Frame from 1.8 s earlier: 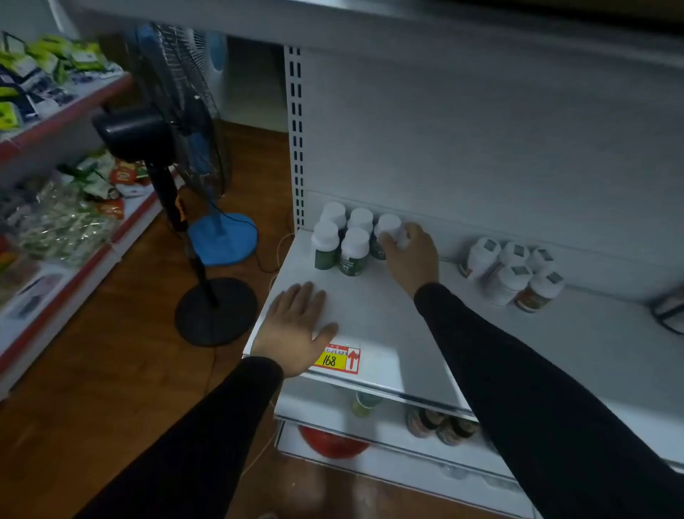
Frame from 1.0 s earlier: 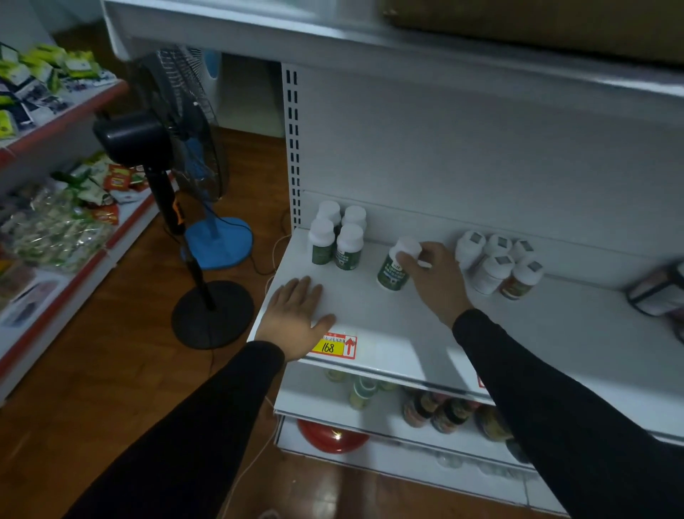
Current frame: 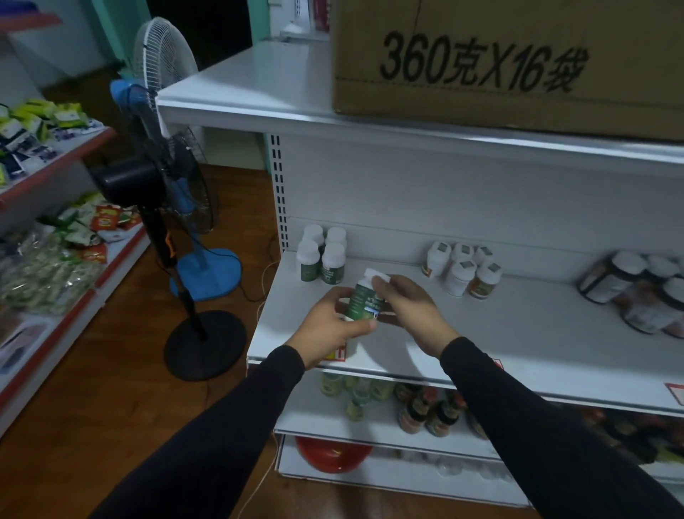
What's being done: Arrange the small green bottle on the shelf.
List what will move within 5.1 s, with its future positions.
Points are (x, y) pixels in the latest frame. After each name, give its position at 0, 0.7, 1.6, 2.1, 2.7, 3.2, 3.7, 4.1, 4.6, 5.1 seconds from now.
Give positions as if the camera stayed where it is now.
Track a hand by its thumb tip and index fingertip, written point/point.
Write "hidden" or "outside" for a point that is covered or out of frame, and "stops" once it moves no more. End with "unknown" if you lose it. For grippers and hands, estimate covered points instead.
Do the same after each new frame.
small green bottle with white cap: (367, 297) (357, 294) (362, 292) (362, 290) (364, 288) (350, 296) (355, 293) (365, 272) (357, 252) (356, 247)
left hand: (375, 322)/(360, 294) (367, 324)/(353, 289) (365, 317)/(354, 290) (370, 323)/(352, 287) (368, 314)/(362, 285) (356, 316)/(350, 285) (350, 314)/(340, 294) (325, 328)/(310, 312) (324, 330)/(309, 310) (327, 326)/(311, 306)
right hand: (374, 278)/(370, 285) (361, 284)/(355, 281) (376, 280)/(362, 279) (371, 278)/(357, 284) (371, 274)/(358, 283) (342, 311)/(355, 279) (347, 303)/(357, 285) (355, 284)/(367, 270) (349, 263)/(361, 251) (347, 258)/(362, 243)

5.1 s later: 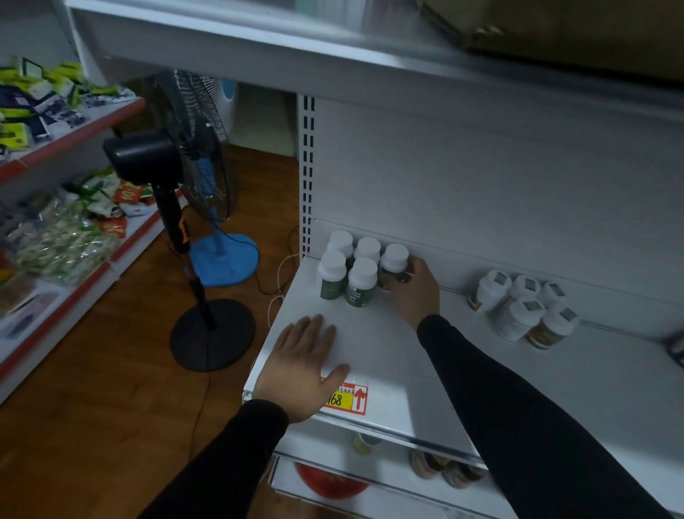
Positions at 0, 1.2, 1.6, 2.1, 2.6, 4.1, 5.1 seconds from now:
small green bottle with white cap: (361, 282) (362, 283) (393, 296) (402, 309) (399, 313) (396, 311) (387, 329)
left hand: (345, 362)/(328, 330) (343, 366)/(327, 335) (348, 349)/(334, 312) (418, 347)/(399, 302) (424, 346)/(405, 303) (398, 324)/(390, 301) (398, 370)/(386, 325)
right hand: (379, 277)/(399, 260) (352, 296)/(368, 270) (390, 294)/(397, 291) (421, 284)/(395, 297) (419, 290)/(386, 301) (417, 299)/(388, 299) (411, 317)/(393, 299)

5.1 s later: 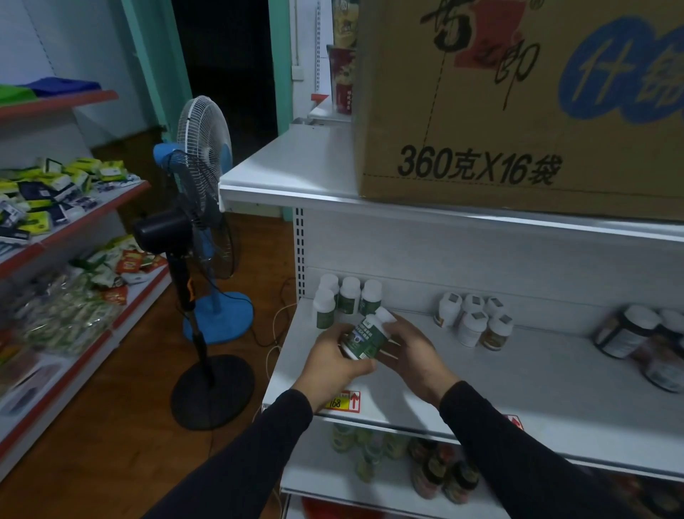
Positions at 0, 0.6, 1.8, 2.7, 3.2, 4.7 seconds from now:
small green bottle with white cap: (367, 335) (361, 332) (343, 307) stops
small green bottle with white cap: (348, 295) (348, 295) (348, 295) (348, 295) (349, 287) (362, 285)
left hand: (377, 363)/(365, 332) (368, 363)/(362, 337) (331, 377)/(317, 357) (334, 374)/(320, 348) (334, 374)/(320, 349) (353, 326)/(343, 308)
right hand: (382, 324)/(368, 314) (352, 346)/(359, 332) (334, 325)/(346, 313) (363, 286)/(370, 275) (348, 288)/(361, 287) (374, 267)/(370, 262)

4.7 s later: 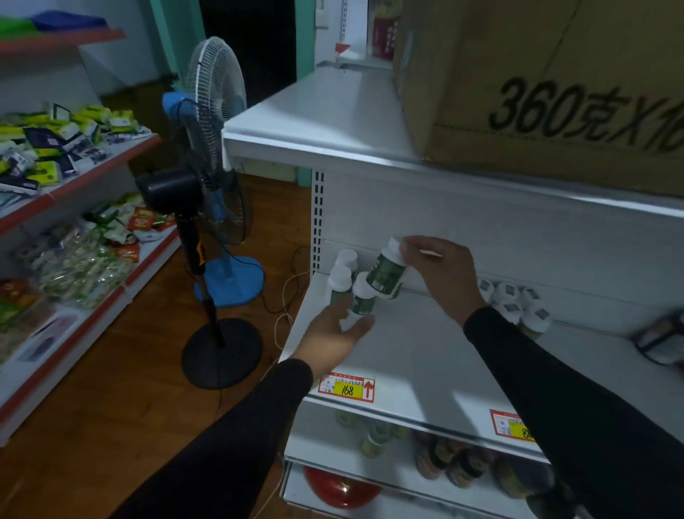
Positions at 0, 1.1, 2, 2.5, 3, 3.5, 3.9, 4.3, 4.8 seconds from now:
small green bottle with white cap: (388, 268) (397, 300) (409, 303) (404, 309) (412, 309) (405, 308) (388, 329) (389, 332) (379, 337)
left hand: (374, 312)/(362, 290) (409, 329)/(388, 293) (415, 331)/(403, 304) (413, 340)/(393, 301) (401, 334)/(407, 299) (407, 328)/(403, 308) (395, 350)/(392, 309) (395, 358)/(388, 317) (377, 361)/(372, 333)
right hand: (403, 247)/(399, 242) (409, 289)/(398, 273) (418, 300)/(401, 289) (416, 297)/(400, 288) (423, 294)/(393, 311) (413, 300)/(401, 294) (391, 343)/(388, 305) (389, 346)/(387, 309) (383, 328)/(388, 317)

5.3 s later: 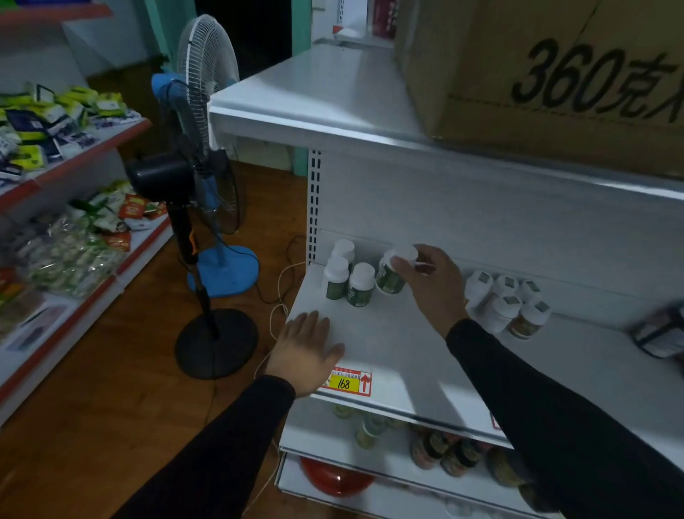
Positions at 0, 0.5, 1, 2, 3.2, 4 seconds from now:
small green bottle with white cap: (395, 271) (379, 238) (369, 250) (368, 258) hidden hidden
small green bottle with white cap: (343, 253) (343, 253) (343, 253) (343, 253) (341, 252) (351, 234)
right hand: (394, 258)/(408, 250) (382, 229)/(389, 223) (367, 248)/(377, 255) (363, 255)/(372, 254) (334, 242)/(355, 257) (349, 227)/(360, 232)

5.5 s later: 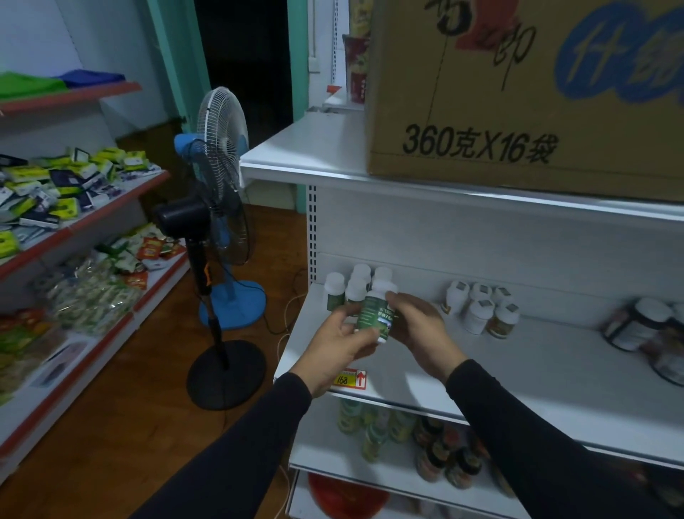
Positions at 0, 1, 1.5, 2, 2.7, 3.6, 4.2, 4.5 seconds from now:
small green bottle with white cap: (376, 311) (372, 313) (372, 314) (372, 315) (382, 311) (368, 308) (356, 318) (336, 279)
left hand: (380, 330)/(371, 308) (378, 330)/(366, 306) (384, 337)/(370, 305) (383, 342)/(370, 310) (389, 323)/(380, 298) (378, 330)/(368, 303) (366, 307)/(359, 297) (340, 263)/(337, 260)
right hand: (384, 294)/(375, 301) (385, 300)/(374, 299) (384, 302)/(373, 297) (386, 306)/(374, 297) (390, 301)/(362, 318) (369, 312)/(370, 290) (356, 324)/(360, 306) (388, 342)/(399, 325)

